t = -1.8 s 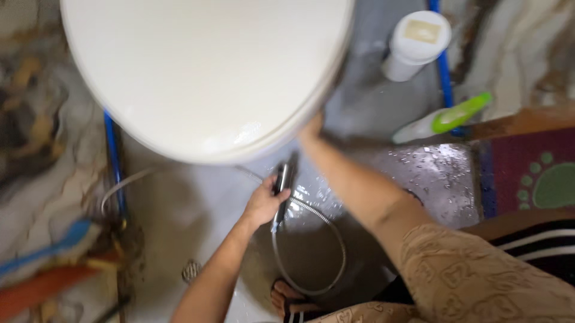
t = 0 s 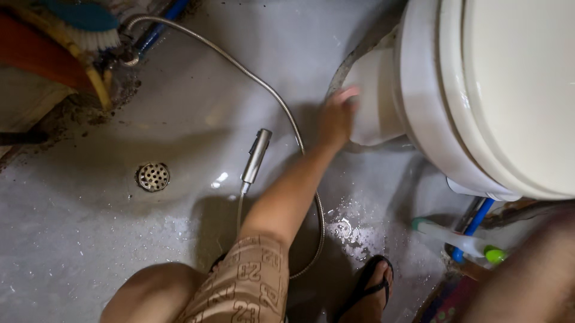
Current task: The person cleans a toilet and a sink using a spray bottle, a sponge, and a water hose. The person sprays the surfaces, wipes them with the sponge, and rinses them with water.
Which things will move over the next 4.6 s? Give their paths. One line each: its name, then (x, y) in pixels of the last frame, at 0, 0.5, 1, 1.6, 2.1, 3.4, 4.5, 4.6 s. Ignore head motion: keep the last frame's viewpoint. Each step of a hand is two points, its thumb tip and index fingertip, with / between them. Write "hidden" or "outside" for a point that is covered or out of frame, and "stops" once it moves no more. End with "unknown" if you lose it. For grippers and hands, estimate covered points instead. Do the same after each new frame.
pink handled scrub sponge: (350, 95) (389, 38) (372, 86) (402, 100) (466, 121) outside outside outside
left hand: (358, 90)/(350, 78) (367, 59)/(369, 54) (377, 91)/(376, 73) (381, 107)/(377, 73) (421, 111)/(433, 97) outside outside outside

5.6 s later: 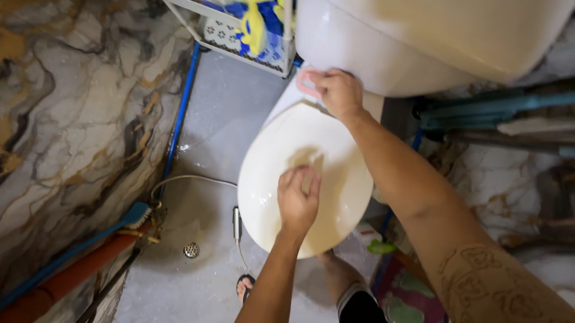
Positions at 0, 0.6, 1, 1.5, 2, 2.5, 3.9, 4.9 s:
pink handled scrub sponge: (311, 83) (378, 34) (358, 82) (431, 97) (467, 65) (435, 50) outside outside
left hand: (315, 175)/(310, 169) (322, 174)/(317, 169) (327, 184)/(324, 178) (372, 188)/(367, 182) (495, 126)/(512, 97) (468, 140)/(471, 115) (374, 144)/(365, 125) (365, 155)/(354, 139)
right hand: (322, 80)/(319, 81) (372, 63)/(366, 52) (359, 97)/(356, 89) (417, 114)/(420, 108) (481, 64)/(470, 52) (455, 41)/(439, 36) outside outside

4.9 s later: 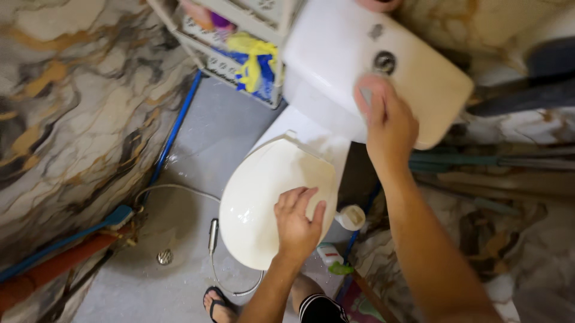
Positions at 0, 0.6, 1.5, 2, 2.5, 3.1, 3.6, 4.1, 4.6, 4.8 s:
pink handled scrub sponge: (370, 94) (280, 91) (306, 169) (329, 252) (388, 164) (345, 92) (361, 114) (379, 137) (340, 153) (306, 147)
white toilet lid: (274, 203) (274, 203) (276, 204) (284, 216) (350, 144) (332, 142) stops
left hand: (323, 201)/(317, 187) (267, 216)/(258, 205) (213, 246)/(217, 245) (225, 251)/(228, 245) (301, 155)/(292, 143) (286, 180)/(282, 172) (282, 197)/(280, 186) (284, 220)/(284, 209) (265, 224)/(265, 213) (270, 228)/(269, 218)
right hand: (384, 83)/(382, 78) (284, 106)/(276, 92) (296, 166)/(293, 158) (333, 252)/(325, 240) (380, 176)/(399, 154) (320, 92)/(318, 85) unknown

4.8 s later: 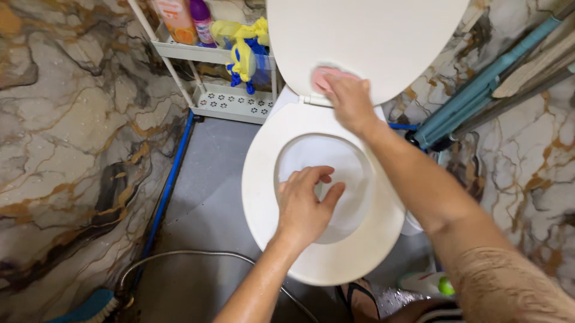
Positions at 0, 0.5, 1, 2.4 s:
pink handled scrub sponge: (330, 80) (300, 99) (258, 150) (341, 147)
left hand: (338, 185)/(329, 172) (335, 188)/(324, 174) (268, 244)/(257, 233) outside/(291, 300)
right hand: (325, 87)/(322, 75) (304, 99)/(299, 88) (269, 154)/(262, 144) (354, 145)/(350, 132)

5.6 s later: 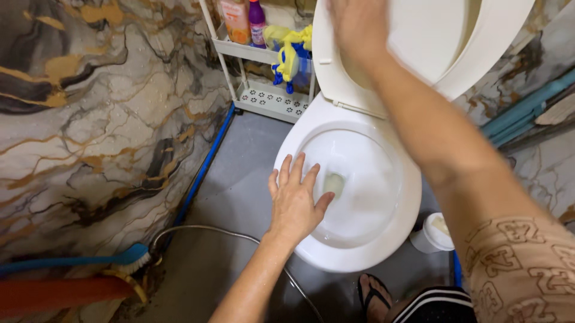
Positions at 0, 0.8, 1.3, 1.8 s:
pink handled scrub sponge: hidden (434, 118) (438, 110) (322, 46)
left hand: (330, 197)/(316, 168) (344, 225)/(333, 190) (389, 217)/(379, 178) (344, 225)/(325, 189)
right hand: (328, 45)/(324, 34) (423, 128)/(422, 119) (434, 115)/(451, 100) (324, 64)/(319, 51)

